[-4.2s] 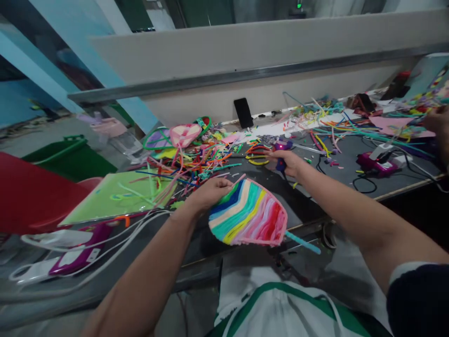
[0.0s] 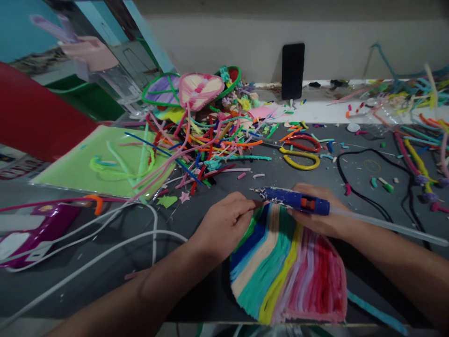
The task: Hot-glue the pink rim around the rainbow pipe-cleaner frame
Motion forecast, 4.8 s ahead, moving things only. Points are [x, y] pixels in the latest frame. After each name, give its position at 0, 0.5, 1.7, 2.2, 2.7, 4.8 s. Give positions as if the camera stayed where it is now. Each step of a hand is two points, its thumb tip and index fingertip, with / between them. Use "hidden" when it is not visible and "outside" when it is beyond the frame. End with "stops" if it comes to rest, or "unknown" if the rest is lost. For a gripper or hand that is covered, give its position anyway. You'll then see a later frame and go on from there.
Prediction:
blue hot glue gun: [299, 201] [294, 201] [296, 201] [296, 202] [295, 201] [315, 181]
pink rim pipe cleaner: [262, 204] [262, 205] [155, 267] [160, 254] hidden [158, 258]
left hand: [251, 210]/[260, 212] [250, 212]/[259, 213] [254, 217]/[259, 218] [253, 219]/[258, 221] unknown
right hand: [293, 209]/[293, 209] [292, 210]/[288, 208] [293, 210]/[288, 207] [293, 211]/[288, 208] [292, 211]/[287, 205] [297, 198]/[293, 195]

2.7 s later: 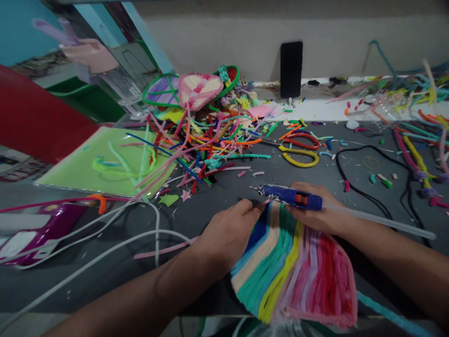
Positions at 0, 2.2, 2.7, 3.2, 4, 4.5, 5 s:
blue hot glue gun: [294, 198] [313, 177] [319, 193] [317, 209] [318, 208] [316, 208] hidden
right hand: [292, 207]/[286, 202] [296, 194]/[292, 191] [307, 208]/[306, 207] [313, 223]/[310, 218] [311, 220]/[317, 220] [309, 218]/[313, 217] unknown

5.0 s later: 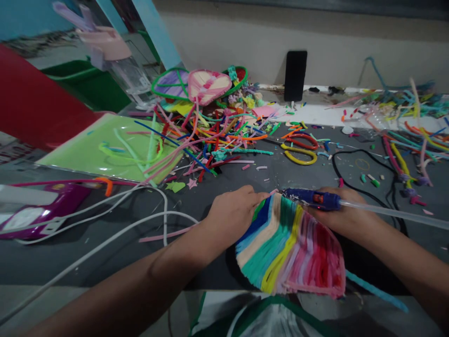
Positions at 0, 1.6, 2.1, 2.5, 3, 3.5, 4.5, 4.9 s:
blue hot glue gun: hidden [313, 199] [313, 199] [309, 201] [303, 168] [296, 176] [299, 176] [301, 175]

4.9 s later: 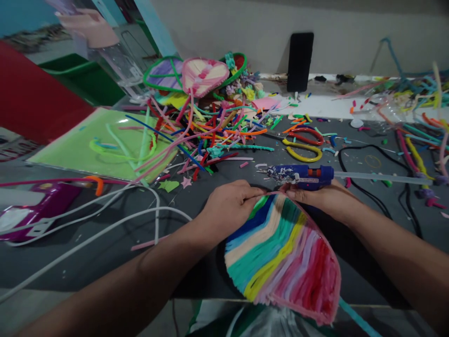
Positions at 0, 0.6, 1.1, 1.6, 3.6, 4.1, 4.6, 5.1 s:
blue hot glue gun: [304, 175] [305, 174] [315, 169] [325, 170] [330, 209] [313, 221] [313, 220] [321, 220]
pink rim pipe cleaner: [149, 244] [149, 246] [152, 245] [154, 244] [161, 241] stops
right hand: [286, 193]/[282, 189] [290, 190]/[286, 185] [294, 187]/[294, 184] [317, 189]/[322, 195] [317, 217]/[324, 222] [316, 226]/[315, 223] [316, 222]/[316, 220] [322, 226]/[326, 222]

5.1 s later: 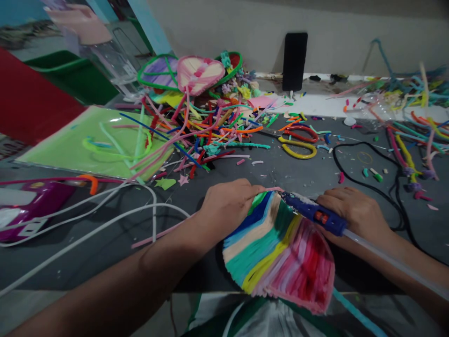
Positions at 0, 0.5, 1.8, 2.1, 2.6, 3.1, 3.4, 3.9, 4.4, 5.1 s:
blue hot glue gun: [316, 213] [325, 214] [338, 187] [316, 173] [291, 167] [296, 175] stops
right hand: [317, 219]/[320, 215] [321, 218]/[325, 216] [319, 196]/[324, 202] [298, 190]/[299, 187] [284, 186]/[285, 185] [284, 193]/[281, 189] stops

